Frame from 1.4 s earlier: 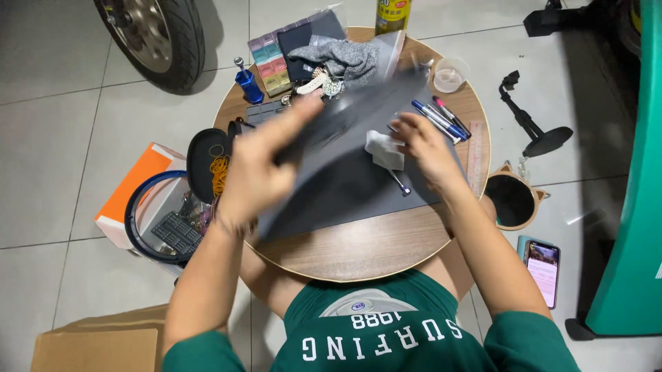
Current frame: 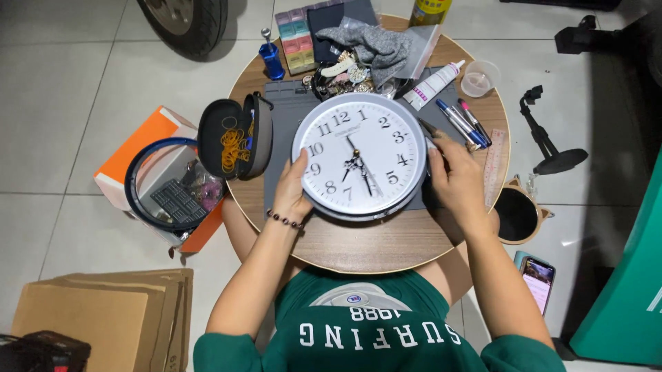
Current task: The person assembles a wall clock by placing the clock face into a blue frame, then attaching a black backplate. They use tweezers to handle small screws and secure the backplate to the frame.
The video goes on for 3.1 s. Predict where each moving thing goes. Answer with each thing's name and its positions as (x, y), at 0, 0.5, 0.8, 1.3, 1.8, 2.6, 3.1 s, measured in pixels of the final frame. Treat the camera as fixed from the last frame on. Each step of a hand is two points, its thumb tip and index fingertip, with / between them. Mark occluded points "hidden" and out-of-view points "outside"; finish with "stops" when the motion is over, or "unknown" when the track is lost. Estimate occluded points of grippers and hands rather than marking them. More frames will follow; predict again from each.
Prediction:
wall clock body with white dial and black back: (359, 157) (358, 161) (354, 169) stops
blue ring-shaped clock frame: (173, 185) (173, 185) (173, 185) (185, 187) (179, 182) (159, 187) (117, 172)
round clear glass clock cover: (173, 185) (173, 185) (173, 185) (185, 187) (179, 182) (158, 187) (116, 172)
left hand: (306, 149)/(307, 146) (314, 164)/(288, 147) (279, 192)/(277, 182) (192, 233)/(191, 228) (168, 224)/(167, 220) (145, 229)/(145, 232) (96, 231)/(96, 228)
right hand: (431, 151)/(430, 141) (411, 177)/(420, 162) (411, 180)/(418, 163) (411, 180)/(418, 164) (432, 180)/(437, 170) (448, 183)/(450, 176) (454, 174)/(456, 167)

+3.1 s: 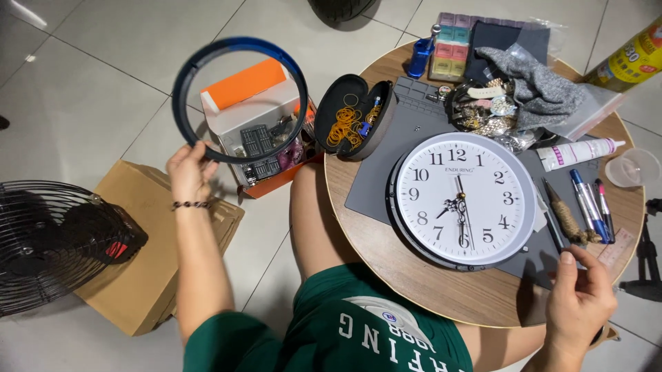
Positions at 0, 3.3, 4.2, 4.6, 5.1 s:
blue ring-shaped clock frame: (240, 100) (512, 121) (452, 34) (466, 45) (530, 102)
round clear glass clock cover: (240, 100) (470, 202) stops
left hand: (203, 144)/(205, 142) (445, 210)/(483, 217) (379, 140)/(400, 143) (389, 144)/(407, 149) (433, 175)/(450, 183)
right hand: (570, 256)/(573, 249) outside (568, 246)/(559, 237) (571, 243)/(557, 235) outside

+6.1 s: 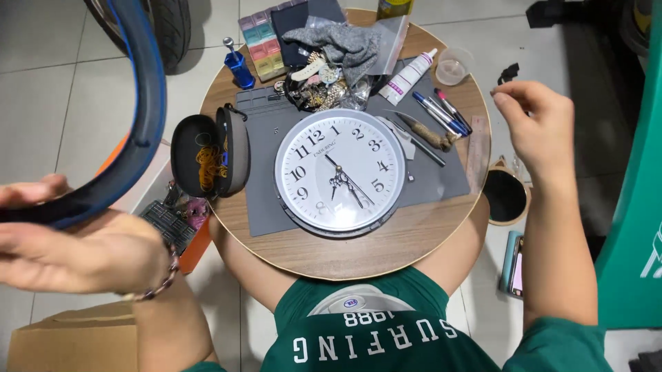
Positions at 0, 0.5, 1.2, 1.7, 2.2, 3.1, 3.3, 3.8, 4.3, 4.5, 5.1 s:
blue ring-shaped clock frame: (26, 88) (199, 38) (330, 75) (337, 82) (357, 78) (342, 53) (237, 33) (50, 71) (248, 36) (312, 36) (321, 58)
small pink-tipped brush: (453, 110) (445, 104) (448, 108) (449, 110) (503, 28) (362, 155) (375, 122) (340, 110) (377, 126) (410, 138) (456, 150)
left hand: (3, 232)/outside (121, 129)/(123, 110) (233, 104)/(242, 86) (244, 105)/(255, 95) (269, 111)/(272, 87) (238, 101)/(238, 72) (153, 118)/(150, 88) (27, 199)/(21, 172) (186, 90)/(181, 76) (238, 70)/(243, 69) (271, 88)/(252, 81)
right hand: (495, 97)/(492, 92) (451, 111)/(465, 117) (450, 110)/(462, 114) (446, 111)/(456, 119) (493, 36)/(492, 30) (352, 160)/(346, 151) (364, 141)/(351, 127) (327, 119)/(329, 120) (368, 134)/(368, 129) (408, 143)/(403, 132) (463, 158)/(465, 147)

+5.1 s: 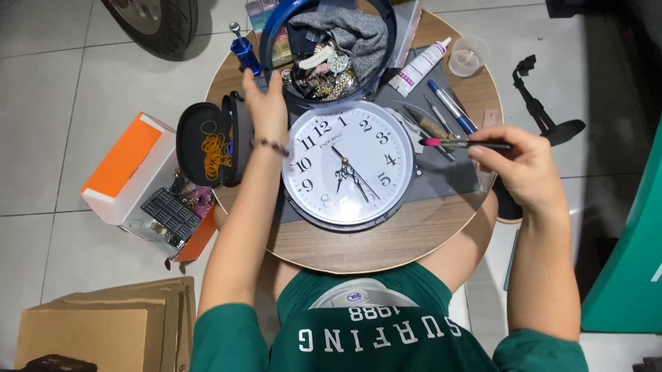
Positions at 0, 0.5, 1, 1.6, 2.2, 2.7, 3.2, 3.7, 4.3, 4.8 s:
round clear glass clock cover: (348, 162) (348, 161) (344, 163) (159, 218) (195, 194) (270, 90) (285, 77) (267, 96) (270, 92) (270, 91)
small pink-tipped brush: (465, 144) (443, 168) (451, 176) (418, 177) (382, 179) (337, 117) (327, 130) (308, 178) (324, 158) (377, 162)
left hand: (275, 74)/(256, 67) (334, 131)/(327, 136) (329, 122)/(335, 127) (212, 176)/(222, 168) (243, 166)/(250, 160) (267, 59)/(290, 54) (269, 60)/(274, 50) (268, 71)/(282, 67) (271, 73)/(283, 69) (265, 70)/(272, 76)
right hand: (472, 152)/(475, 140) (454, 169)/(453, 161) (467, 177)/(462, 169) (339, 124)/(342, 120) (372, 178)/(377, 177) (323, 124)/(327, 120) (314, 142)/(319, 142) (302, 188)/(310, 188) (312, 160)/(313, 164) (364, 167)/(386, 171)

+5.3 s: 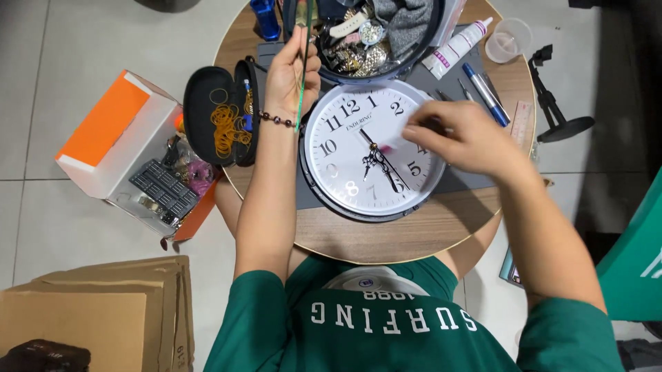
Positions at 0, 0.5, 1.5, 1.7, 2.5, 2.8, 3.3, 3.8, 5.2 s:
blue ring-shaped clock frame: (362, 18) (362, 18) (362, 18) (362, 18) (362, 18) (362, 18) (362, 18) (359, 3) (387, 102)
round clear glass clock cover: (305, 57) (307, 53) (313, 47) (315, 44) (315, 42) (313, 41) (307, 33) (325, 20) (405, 104)
small pink-tipped brush: (419, 134) (405, 105) (459, 146) (450, 115) (399, 154) (478, 112) (477, 100) hidden hidden
left hand: (298, 30)/(309, 36) (294, 30)/(305, 25) (295, 30)/(302, 22) (292, 32)/(300, 19) (291, 28)/(296, 14) (295, 28)/(297, 9) (290, 30)/(293, 19) (272, 16)/(284, 16) (332, 52)/(335, 46)
right hand: (404, 140)/(402, 137) (396, 111)/(394, 109) (441, 155)/(442, 157) (429, 120)/(439, 121) (384, 167)/(376, 159) (487, 128)/(479, 120) (481, 102)/(482, 97) (411, 36)/(408, 62) (458, 166)/(446, 159)

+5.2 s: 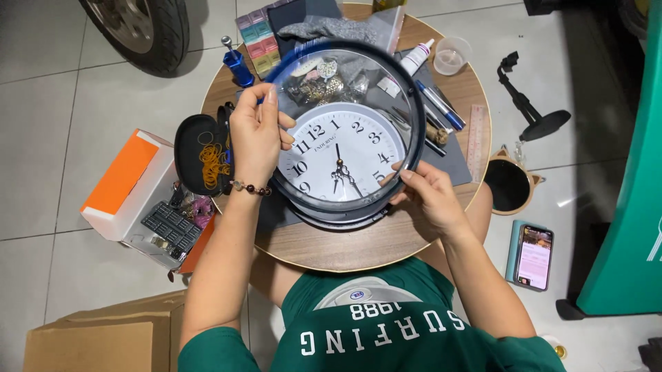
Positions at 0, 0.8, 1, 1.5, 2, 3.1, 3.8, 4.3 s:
blue ring-shaped clock frame: (341, 127) (348, 120) (344, 129) (350, 130) (354, 140) (354, 152) (347, 154) (325, 129)
round clear glass clock cover: (341, 126) (347, 121) (342, 129) (346, 129) (352, 138) (347, 152) (346, 153) (322, 128)
left hand: (269, 94)/(275, 89) (301, 86)/(296, 65) (268, 76)/(262, 58) (280, 144)/(274, 130) (284, 153)/(280, 131) (277, 158)/(280, 137) (282, 158)/(280, 135) (254, 146)/(254, 124)
right hand: (402, 172)/(393, 168) (401, 172)/(392, 168) (405, 175)/(395, 172) (409, 181)/(402, 165) (398, 176)/(401, 156) (407, 179)/(396, 162) (409, 173)/(407, 160) (424, 129)/(414, 121)

